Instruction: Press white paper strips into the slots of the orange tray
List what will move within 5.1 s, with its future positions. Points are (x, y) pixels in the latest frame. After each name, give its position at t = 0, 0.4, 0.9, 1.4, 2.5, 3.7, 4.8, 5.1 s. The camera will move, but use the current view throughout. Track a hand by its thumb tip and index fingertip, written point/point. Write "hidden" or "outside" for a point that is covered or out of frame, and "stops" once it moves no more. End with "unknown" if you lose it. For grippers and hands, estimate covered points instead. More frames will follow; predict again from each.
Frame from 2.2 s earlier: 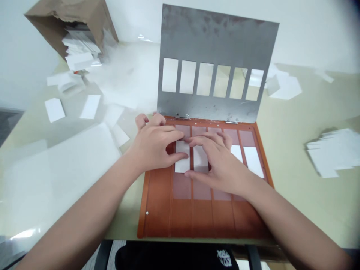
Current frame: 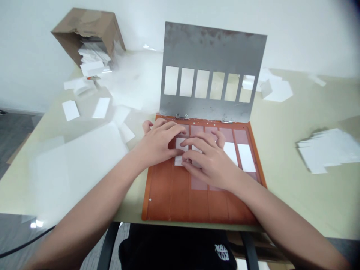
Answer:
left hand: (183, 148)/(183, 138) (185, 150)/(185, 133) (184, 147)/(186, 125) (182, 167)/(190, 130) (185, 164)/(187, 132) (202, 192)/(187, 165) (212, 198)/(190, 164) (211, 197)/(190, 163)
right hand: (185, 159)/(186, 161) (185, 154)/(188, 159) (185, 154)/(187, 156) (186, 153)/(189, 157) (188, 149)/(187, 149) (189, 145)/(184, 144) (191, 145)/(184, 145) (191, 143)/(183, 138)

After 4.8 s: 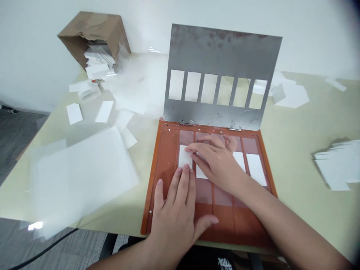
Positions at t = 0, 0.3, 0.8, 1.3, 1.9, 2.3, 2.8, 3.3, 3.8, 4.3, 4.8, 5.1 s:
right hand: (196, 153)/(188, 153) (196, 151)/(187, 145) (196, 150)/(188, 142) (194, 159)/(188, 161) (195, 161)/(186, 161) (198, 161)/(186, 160) (199, 159)/(187, 159) (197, 158)/(187, 158) (196, 158)/(188, 158) (198, 161)/(186, 161) (198, 163)/(187, 164) (196, 164)/(187, 163)

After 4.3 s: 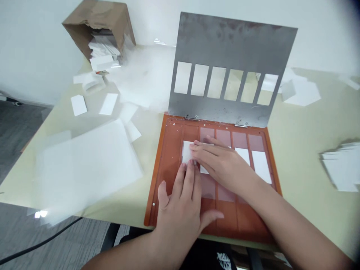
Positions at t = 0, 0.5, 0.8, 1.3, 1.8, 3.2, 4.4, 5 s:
white paper strip with clear film: (189, 155) (190, 156) (190, 155) (190, 156) (190, 156) (186, 154) outside (350, 164)
left hand: (225, 209)/(198, 169) (228, 210)/(197, 172) (227, 214)/(199, 174) (224, 211)/(198, 175) (226, 208)/(198, 175) (203, 195)/(192, 166) (212, 134)/(205, 119) (198, 142)/(201, 138)
right hand: (202, 156)/(190, 156) (202, 158)/(191, 158) (201, 159)/(191, 158) (203, 157)/(192, 160) (202, 162)/(192, 164) (192, 153)/(190, 146) outside (318, 158)/(324, 145)

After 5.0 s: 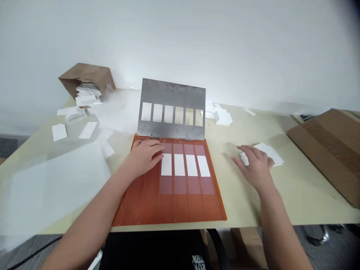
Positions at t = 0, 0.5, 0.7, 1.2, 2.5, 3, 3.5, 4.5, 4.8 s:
left hand: (160, 153)/(164, 151) (157, 148)/(162, 151) (157, 149)/(163, 153) (160, 152)/(166, 157) (167, 160)/(167, 159) (169, 166)/(167, 161) (169, 167)/(167, 157) stops
right hand: (234, 157)/(237, 149) (169, 176)/(171, 152) (168, 179)/(170, 154) (170, 176)/(171, 156) stops

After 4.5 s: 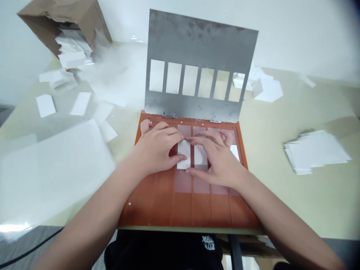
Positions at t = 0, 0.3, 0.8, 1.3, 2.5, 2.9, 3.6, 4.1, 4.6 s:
right hand: (187, 167)/(190, 146) (187, 167)/(190, 146) (187, 168)/(190, 146) (187, 168)/(190, 146) (189, 167)/(191, 146) (187, 171)/(190, 147) (188, 162)/(192, 163) (190, 155)/(190, 157) (192, 152)/(191, 156)

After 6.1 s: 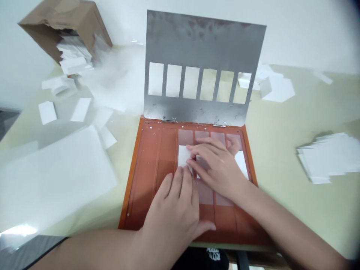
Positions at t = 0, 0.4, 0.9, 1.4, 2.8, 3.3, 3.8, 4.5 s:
right hand: (191, 157)/(189, 157) (192, 157)/(190, 157) (192, 157)/(190, 157) (192, 157)/(190, 156) (196, 160)/(186, 164) (198, 161)/(184, 163) (198, 162)/(185, 164) (196, 164)/(185, 166)

